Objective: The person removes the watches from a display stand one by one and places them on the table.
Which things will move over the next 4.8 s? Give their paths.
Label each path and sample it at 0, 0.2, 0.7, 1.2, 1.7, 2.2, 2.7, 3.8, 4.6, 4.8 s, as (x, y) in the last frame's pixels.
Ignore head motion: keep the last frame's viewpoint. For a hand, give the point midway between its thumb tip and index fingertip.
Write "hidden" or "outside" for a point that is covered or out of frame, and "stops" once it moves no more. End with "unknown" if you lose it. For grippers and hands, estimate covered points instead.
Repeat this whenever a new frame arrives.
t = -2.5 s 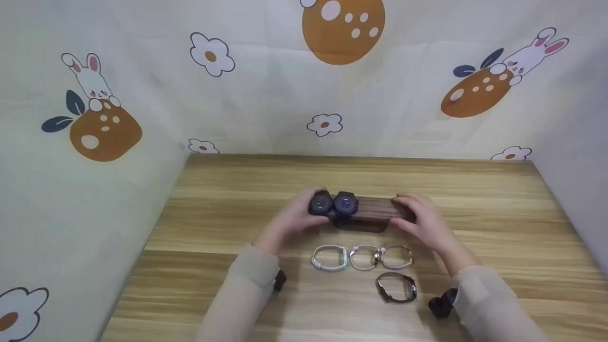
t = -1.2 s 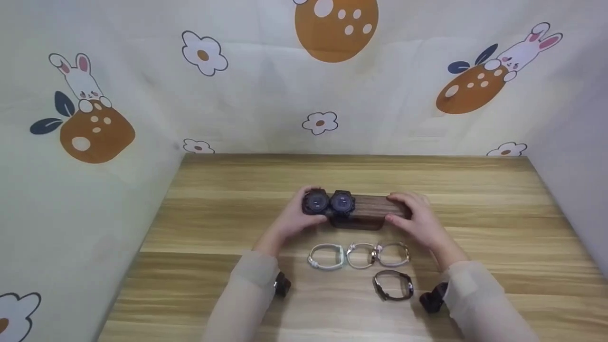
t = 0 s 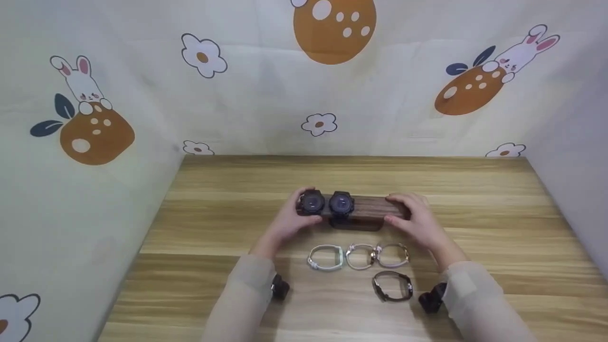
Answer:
black chunky sports watch: (312, 201) (311, 201) (310, 202) (305, 203) (302, 204) (299, 205) (296, 209) (302, 215) (321, 226) (325, 230)
left hand: (314, 206) (313, 206) (312, 205) (307, 205) (303, 207) (298, 208) (294, 212) (301, 217) (316, 229) (320, 232)

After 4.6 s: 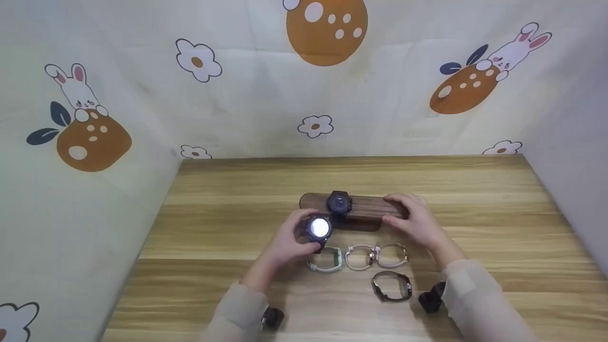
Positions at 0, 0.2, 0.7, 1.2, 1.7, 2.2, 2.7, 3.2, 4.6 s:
black chunky sports watch: (319, 228) (323, 232) (333, 243) (335, 249) (339, 260) (346, 273) (350, 281) (348, 284) (353, 287)
left hand: (314, 231) (318, 234) (328, 244) (331, 252) (336, 264) (342, 275) (348, 283) (351, 290) (358, 289)

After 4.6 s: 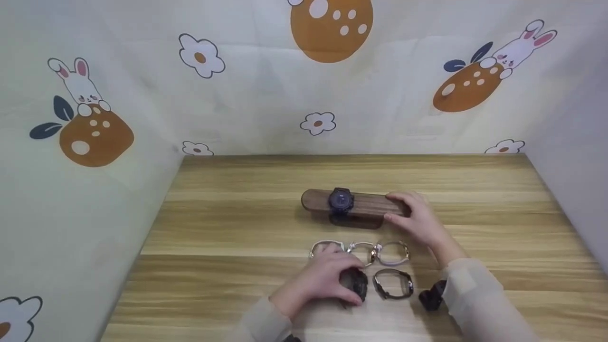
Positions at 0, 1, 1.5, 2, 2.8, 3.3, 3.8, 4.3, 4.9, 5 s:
left hand: (360, 286) (358, 272) (356, 264) (350, 253) (339, 234) (333, 221) (335, 210) (336, 204) stops

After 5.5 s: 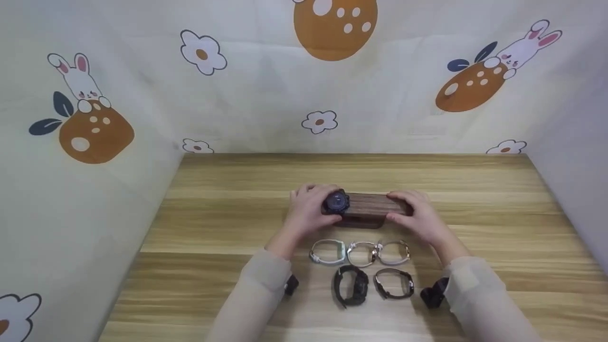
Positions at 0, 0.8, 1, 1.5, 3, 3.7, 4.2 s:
dark navy chunky sports watch: (337, 201) (327, 201) (324, 202) (320, 201) (313, 203) (306, 204) (301, 207)
left hand: (336, 205) (326, 205) (323, 205) (320, 205) (310, 207) (304, 209) (299, 212)

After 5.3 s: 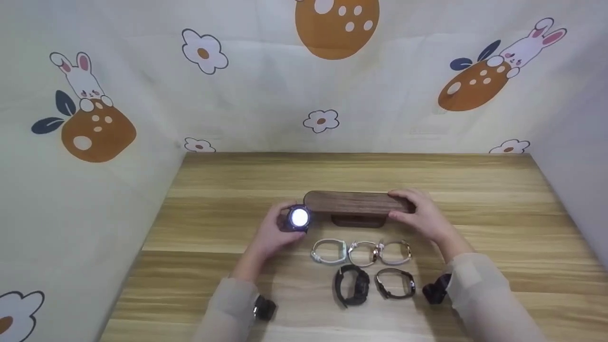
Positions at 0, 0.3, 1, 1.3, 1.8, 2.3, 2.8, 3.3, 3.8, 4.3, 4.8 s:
dark navy chunky sports watch: (299, 218) (301, 226) (302, 236) (303, 241) (305, 246) (304, 254) (308, 261) (312, 266) (316, 270) (317, 273) (316, 278)
left hand: (295, 223) (298, 231) (300, 241) (301, 245) (303, 251) (301, 257) (305, 263) (310, 269) (316, 272) (319, 275) (319, 283)

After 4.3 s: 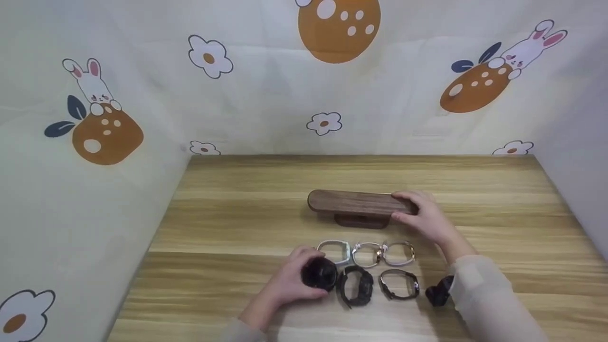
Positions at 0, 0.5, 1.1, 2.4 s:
left hand: (323, 276) (323, 283) (323, 281) (314, 260)

